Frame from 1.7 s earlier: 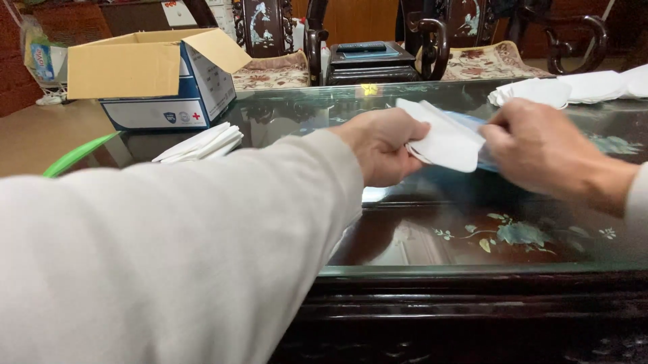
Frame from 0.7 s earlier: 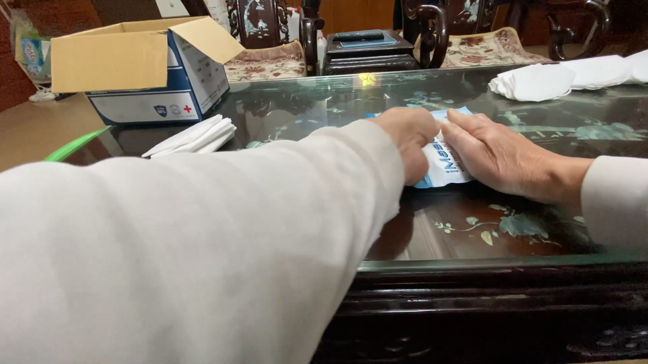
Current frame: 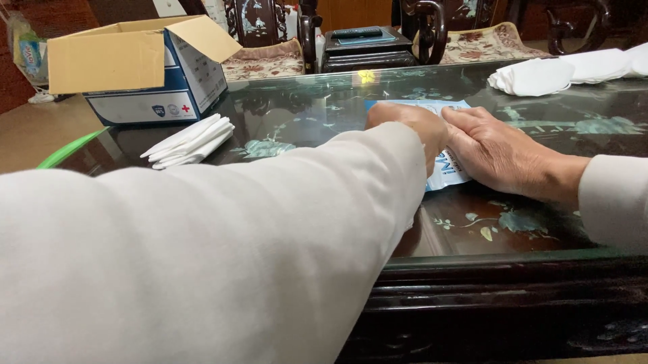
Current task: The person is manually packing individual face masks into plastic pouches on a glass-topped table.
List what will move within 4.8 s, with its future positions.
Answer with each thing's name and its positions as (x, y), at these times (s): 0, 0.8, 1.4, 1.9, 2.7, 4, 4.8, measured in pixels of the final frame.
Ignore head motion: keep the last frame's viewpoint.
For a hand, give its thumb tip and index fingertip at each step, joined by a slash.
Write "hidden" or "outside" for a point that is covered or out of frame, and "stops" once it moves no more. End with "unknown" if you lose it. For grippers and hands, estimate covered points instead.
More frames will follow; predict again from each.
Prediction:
blue and white plastic pouch: (441, 147) (434, 139) (562, 128) (555, 128) (554, 128) hidden (560, 104)
white folded face mask: hidden hidden hidden (190, 133) (182, 54) (378, 110) (382, 128)
left hand: (371, 136)/(379, 150) (339, 139)/(343, 137) (335, 131)/(345, 130) (181, 143)/(139, 143) (186, 70)/(176, 72) (377, 129)/(379, 142) (334, 91)/(370, 109)
right hand: (448, 125)/(445, 137) (426, 143)/(429, 152) (556, 131)/(557, 121) (557, 127)/(557, 120) (554, 126)/(555, 120) (394, 130)/(394, 136) (398, 127)/(404, 123)

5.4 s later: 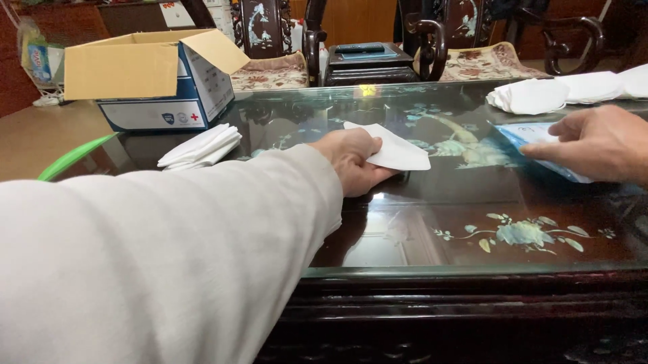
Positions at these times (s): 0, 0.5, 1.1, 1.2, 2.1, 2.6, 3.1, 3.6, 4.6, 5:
blue and white plastic pouch: (542, 144) (489, 133) (465, 144) (454, 141) (446, 162) (452, 159) (450, 162) (443, 156) (546, 144) (547, 144)
white folded face mask: (393, 148) (412, 146) (426, 142) (424, 146) hidden hidden hidden hidden hidden hidden
left hand: (376, 143)/(381, 147) (395, 140)/(398, 135) (412, 139)/(418, 143) (412, 148)/(414, 149) (419, 174)/(432, 166) (402, 181)/(411, 193) (409, 185)/(408, 185) (348, 137)/(351, 141) (203, 151)/(163, 153) (205, 153)/(161, 149)
right hand: (518, 146)/(554, 133) (504, 126)/(508, 142) (468, 137)/(463, 147) (476, 126)/(468, 141) (449, 137)/(437, 138) (451, 139)/(444, 125) (447, 142)/(436, 130) (444, 151)/(439, 141) (556, 138)/(562, 134) (554, 138)/(561, 133)

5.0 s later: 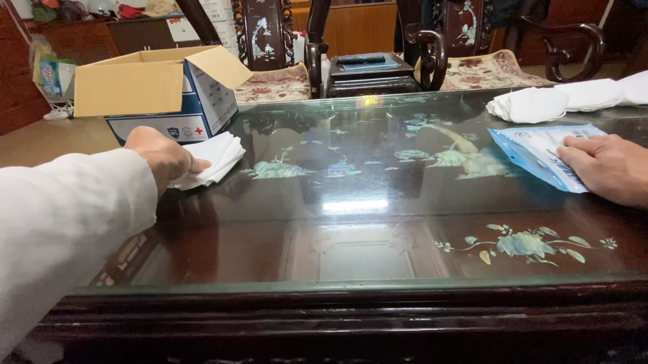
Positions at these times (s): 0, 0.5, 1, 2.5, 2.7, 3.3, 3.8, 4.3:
blue and white plastic pouch: (549, 153) (547, 154) (553, 153) hidden (581, 128) (535, 150) (482, 133) (440, 145)
white folded face mask: (211, 155) (294, 65) (379, 126) (392, 138) (393, 149) (398, 154) (443, 136) (425, 157)
left hand: (211, 166)/(169, 163) (284, 82)/(279, 90) (359, 140)/(358, 148) (330, 111)/(382, 133) (382, 140)/(380, 138) (386, 152)/(389, 151) (422, 137)/(425, 138) (409, 153)/(413, 154)
right hand: (557, 146)/(564, 140) (557, 146)/(563, 142) (560, 134)/(593, 117) (408, 143)/(405, 144) (408, 145)/(411, 143) (514, 155)/(548, 143) (493, 130)/(496, 149) (448, 149)/(444, 159)

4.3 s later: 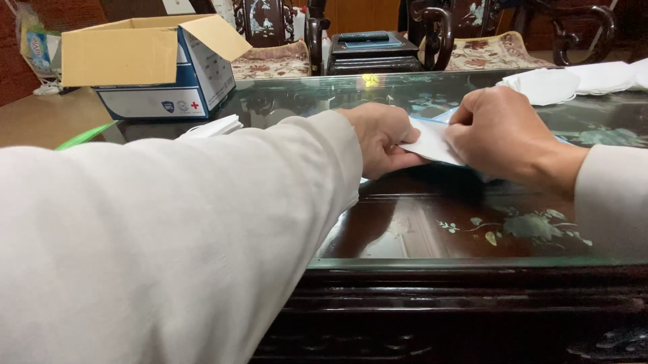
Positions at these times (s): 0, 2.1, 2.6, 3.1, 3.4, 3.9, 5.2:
blue and white plastic pouch: (451, 126) (459, 152) (543, 142) (572, 141) (571, 141) (569, 141) hidden
white folded face mask: hidden hidden hidden hidden (209, 134) (206, 135) (383, 117)
left hand: (414, 136)/(417, 137) (418, 132)/(407, 129) (347, 141)/(357, 134) (328, 127)/(337, 124) (190, 142)/(169, 144) (200, 148)/(158, 148) (369, 117)/(372, 130)
right hand: (456, 132)/(451, 143) (449, 137)/(446, 145) (542, 134)/(552, 163) (574, 132)/(579, 127) (577, 134)/(581, 130) (576, 132)/(577, 146) (406, 125)/(402, 130)

